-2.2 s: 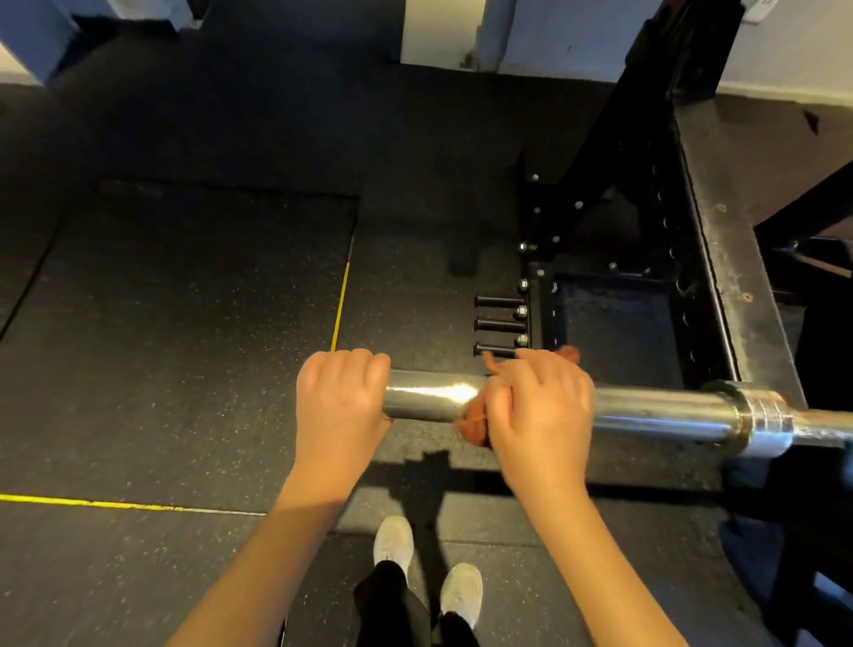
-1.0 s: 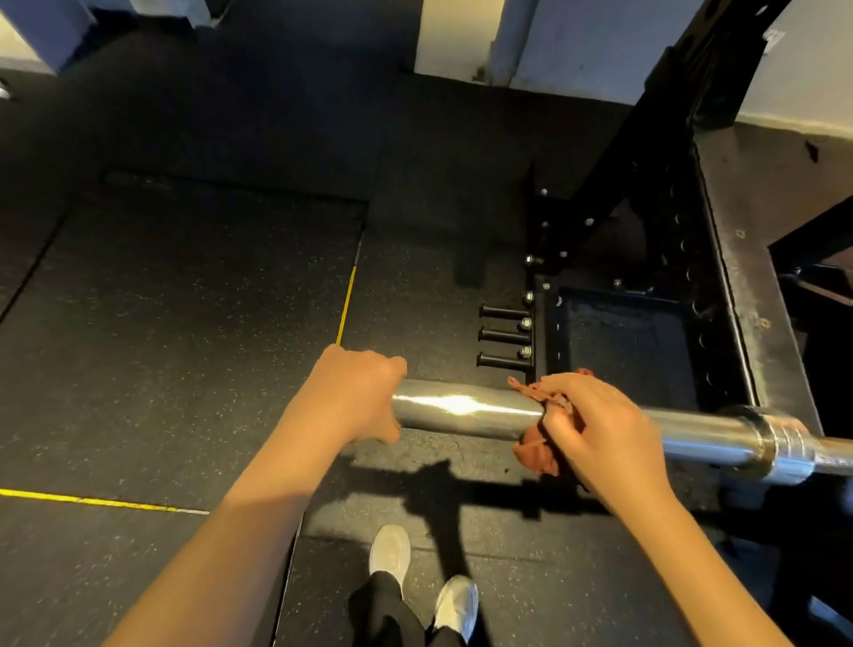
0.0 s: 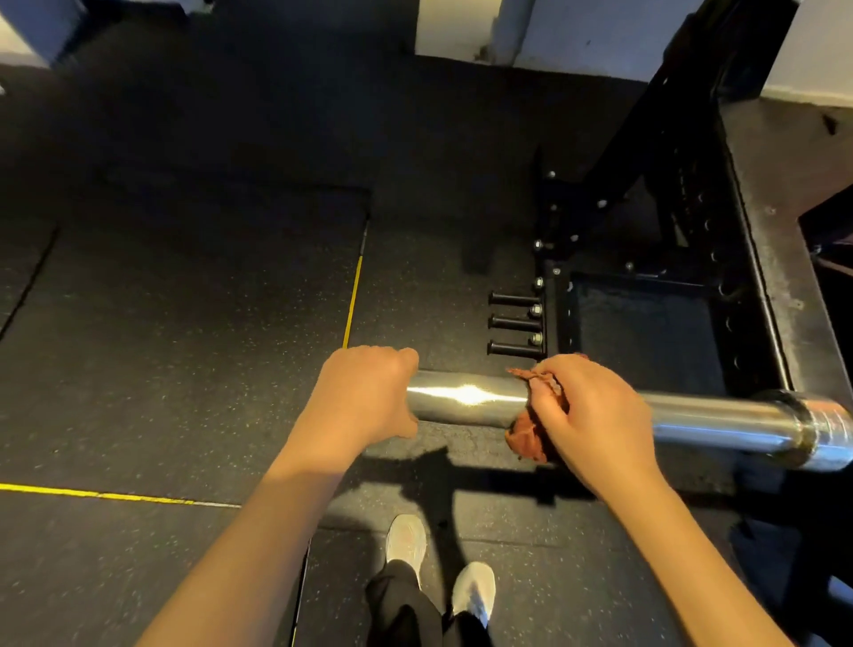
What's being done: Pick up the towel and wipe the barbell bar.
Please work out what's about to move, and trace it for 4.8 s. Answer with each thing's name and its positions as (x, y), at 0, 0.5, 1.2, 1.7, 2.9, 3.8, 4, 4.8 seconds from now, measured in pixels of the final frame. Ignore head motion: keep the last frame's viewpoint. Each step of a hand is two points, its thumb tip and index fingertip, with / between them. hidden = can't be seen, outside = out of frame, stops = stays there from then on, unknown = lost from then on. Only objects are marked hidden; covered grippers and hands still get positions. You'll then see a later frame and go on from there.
reddish-brown towel: (532, 427) (465, 423) (505, 393) (462, 409) (468, 408) (452, 393) (447, 389) (562, 414)
chrome barbell: (673, 418) (673, 419) (682, 419) (684, 421) (688, 421) stops
left hand: (408, 406)/(402, 371) (394, 443)/(404, 378) (510, 389)/(492, 378) (461, 361)/(451, 371) (462, 360)/(455, 386) (395, 355)/(403, 325) (385, 373)/(394, 342) (444, 414)/(453, 408)
right hand: (532, 382)/(529, 381) (474, 372)/(480, 385) (541, 437)/(558, 403) (539, 436)/(551, 392) (538, 420)/(542, 381) (461, 410)/(470, 379) (439, 392)/(467, 383) (572, 394)/(565, 391)

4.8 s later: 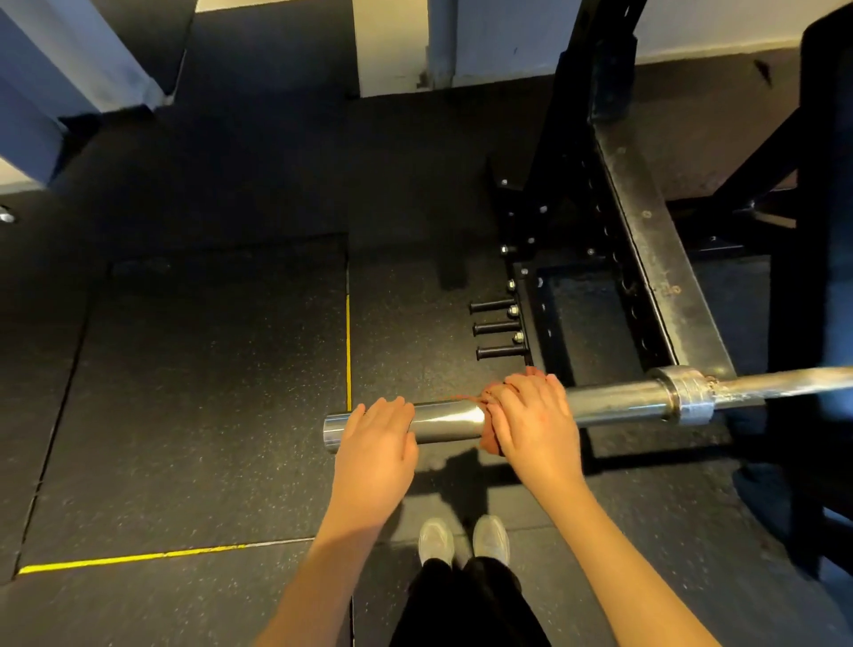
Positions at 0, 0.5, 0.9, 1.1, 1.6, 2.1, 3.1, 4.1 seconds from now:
reddish-brown towel: (492, 422) (588, 410) (562, 415) (611, 406) (582, 407) (525, 407) (341, 439) (222, 251)
left hand: (401, 441)/(408, 435) (440, 433)/(432, 420) (442, 429)/(433, 414) (439, 428)/(433, 414) (431, 430)/(434, 415) (394, 436)/(396, 422) (262, 450)/(261, 418) (75, 203)/(93, 173)
right hand: (495, 406)/(495, 402) (581, 413)/(582, 391) (562, 410)/(559, 390) (619, 403)/(618, 380) (597, 385)/(598, 386) (537, 395)/(538, 396) (342, 419)/(356, 410) (244, 208)/(230, 204)

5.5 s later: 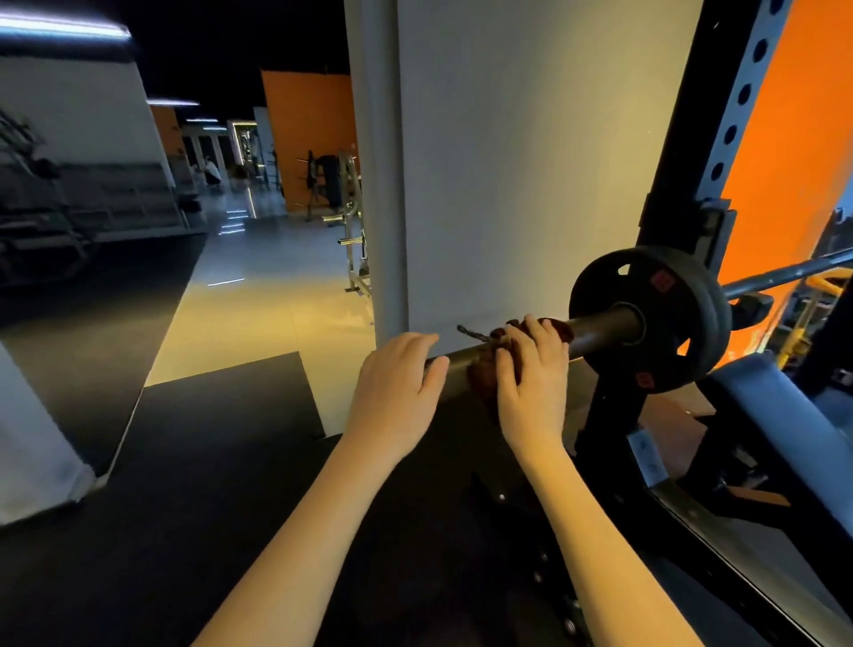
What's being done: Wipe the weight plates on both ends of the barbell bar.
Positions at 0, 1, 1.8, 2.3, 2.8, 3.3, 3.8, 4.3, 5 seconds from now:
reddish-brown towel: (489, 367) (553, 347) (519, 340) (530, 344) (569, 341) (595, 327) (586, 329) (554, 340) (586, 329)
left hand: (444, 351)/(436, 322) (505, 388)/(476, 355) (497, 389)/(472, 356) (499, 380)/(473, 351) (501, 380)/(477, 350) (513, 393)/(481, 351) (507, 382)/(489, 347) (513, 379)/(488, 337) (480, 396)/(475, 354)
right hand: (502, 351)/(504, 328) (556, 333)/(548, 318) (513, 319)/(515, 324) (519, 324)/(522, 326) (572, 321)/(564, 307) (607, 317)/(594, 303) (595, 315)/(584, 306) (562, 333)/(552, 317) (593, 315)/(583, 309)

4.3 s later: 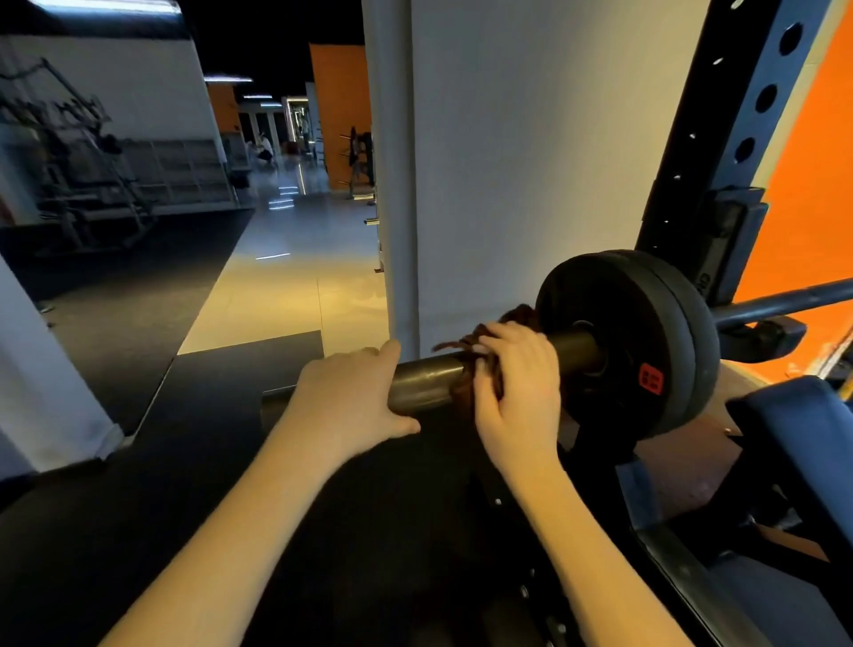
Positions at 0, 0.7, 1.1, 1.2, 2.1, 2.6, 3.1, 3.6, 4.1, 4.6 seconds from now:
reddish-brown towel: (477, 367) (527, 354) (512, 353) (471, 368) (500, 369) (501, 363) (466, 371) (411, 397) (451, 387) (459, 369)
left hand: (422, 410)/(403, 355) (389, 425)/(382, 375) (408, 418)/(396, 361) (410, 418)/(396, 370) (402, 423)/(398, 357) (385, 422)/(372, 373) (358, 436)/(344, 380) (379, 420)/(362, 372) (370, 426)/(355, 369) (368, 425)/(350, 371)
right hand: (485, 360)/(480, 337) (533, 338)/(529, 327) (517, 336)/(514, 328) (474, 356)/(472, 339) (503, 356)/(493, 334) (515, 339)/(508, 327) (471, 355)/(468, 338) (419, 377)/(418, 351) (449, 356)/(444, 346) (469, 330)/(467, 332)

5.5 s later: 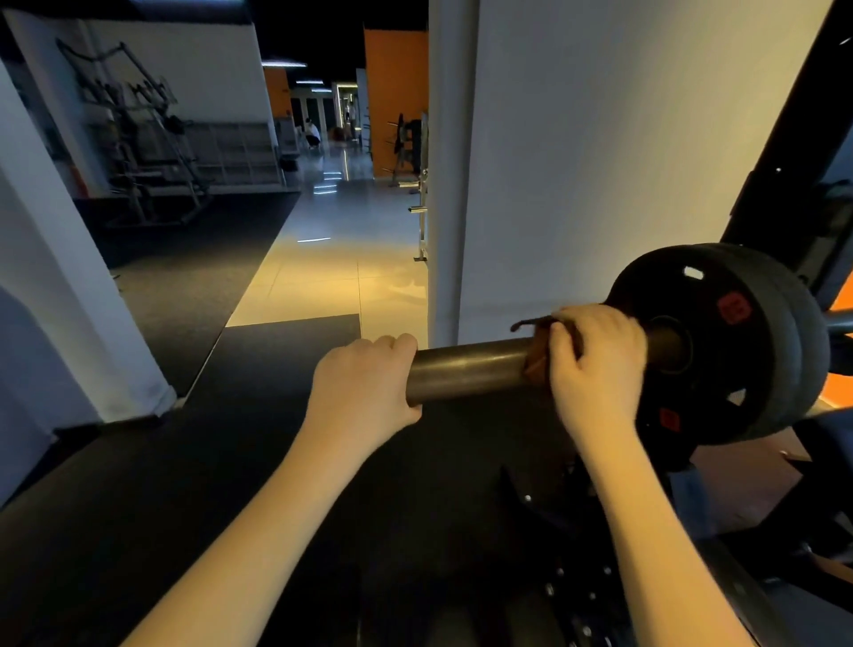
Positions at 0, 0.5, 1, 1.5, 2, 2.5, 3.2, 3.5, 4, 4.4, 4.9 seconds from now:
reddish-brown towel: (544, 351) (502, 376) (501, 383) (523, 371) (519, 354) (471, 363) (483, 370) (497, 351) (466, 343) (468, 342) (459, 365)
left hand: (427, 393)/(420, 341) (434, 408)/(424, 354) (409, 411)/(403, 359) (432, 402)/(422, 351) (415, 402)/(410, 328) (388, 435)/(387, 366) (480, 361)/(468, 315) (520, 337)/(477, 308) (477, 341)/(451, 355) (479, 353)/(456, 343) (480, 338)/(454, 331)
right hand: (559, 321)/(548, 321) (513, 353)/(509, 325) (507, 361)/(501, 332) (530, 338)/(516, 324) (540, 321)/(530, 319) (479, 336)/(474, 332) (508, 393)/(500, 303) (510, 381)/(511, 344) (518, 366)/(538, 340) (516, 401)/(503, 348) (519, 388)/(529, 349)

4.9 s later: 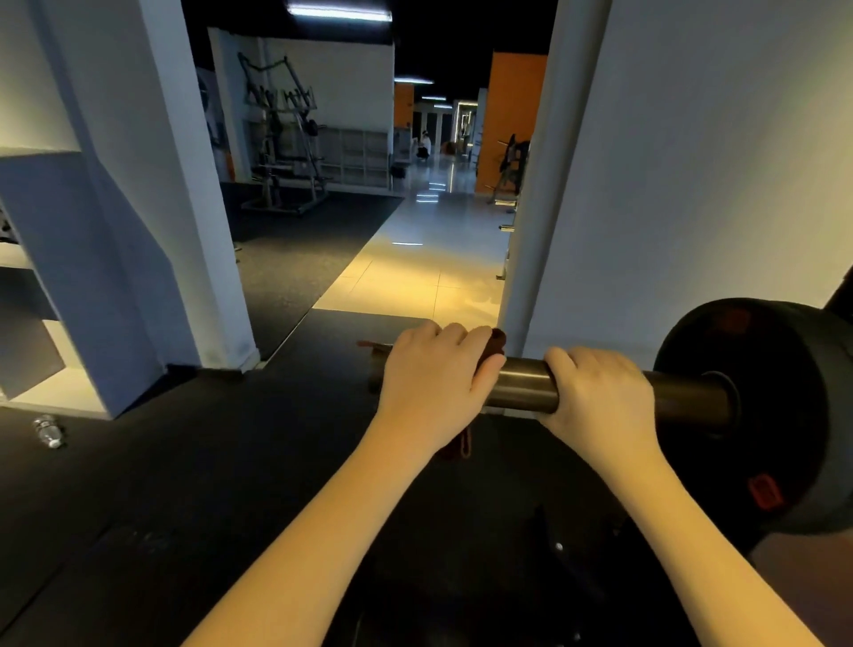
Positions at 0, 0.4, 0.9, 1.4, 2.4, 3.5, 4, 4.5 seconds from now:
reddish-brown towel: (477, 371) (465, 409) (445, 415) (435, 415) (440, 414) (391, 368) (390, 352) (503, 370)
left hand: (499, 347)/(482, 339) (493, 324)/(477, 346) (475, 321)/(461, 345) (459, 319)/(441, 345) (475, 325)/(462, 346) (323, 263)/(371, 278) (326, 271)/(361, 303) (390, 291)/(445, 310)
right hand: (541, 411)/(558, 374) (545, 401)/(557, 366) (520, 396)/(521, 351) (542, 379)/(554, 357) (513, 401)/(521, 351) (368, 367)/(408, 330) (379, 351)/(394, 333) (517, 346)/(514, 315)

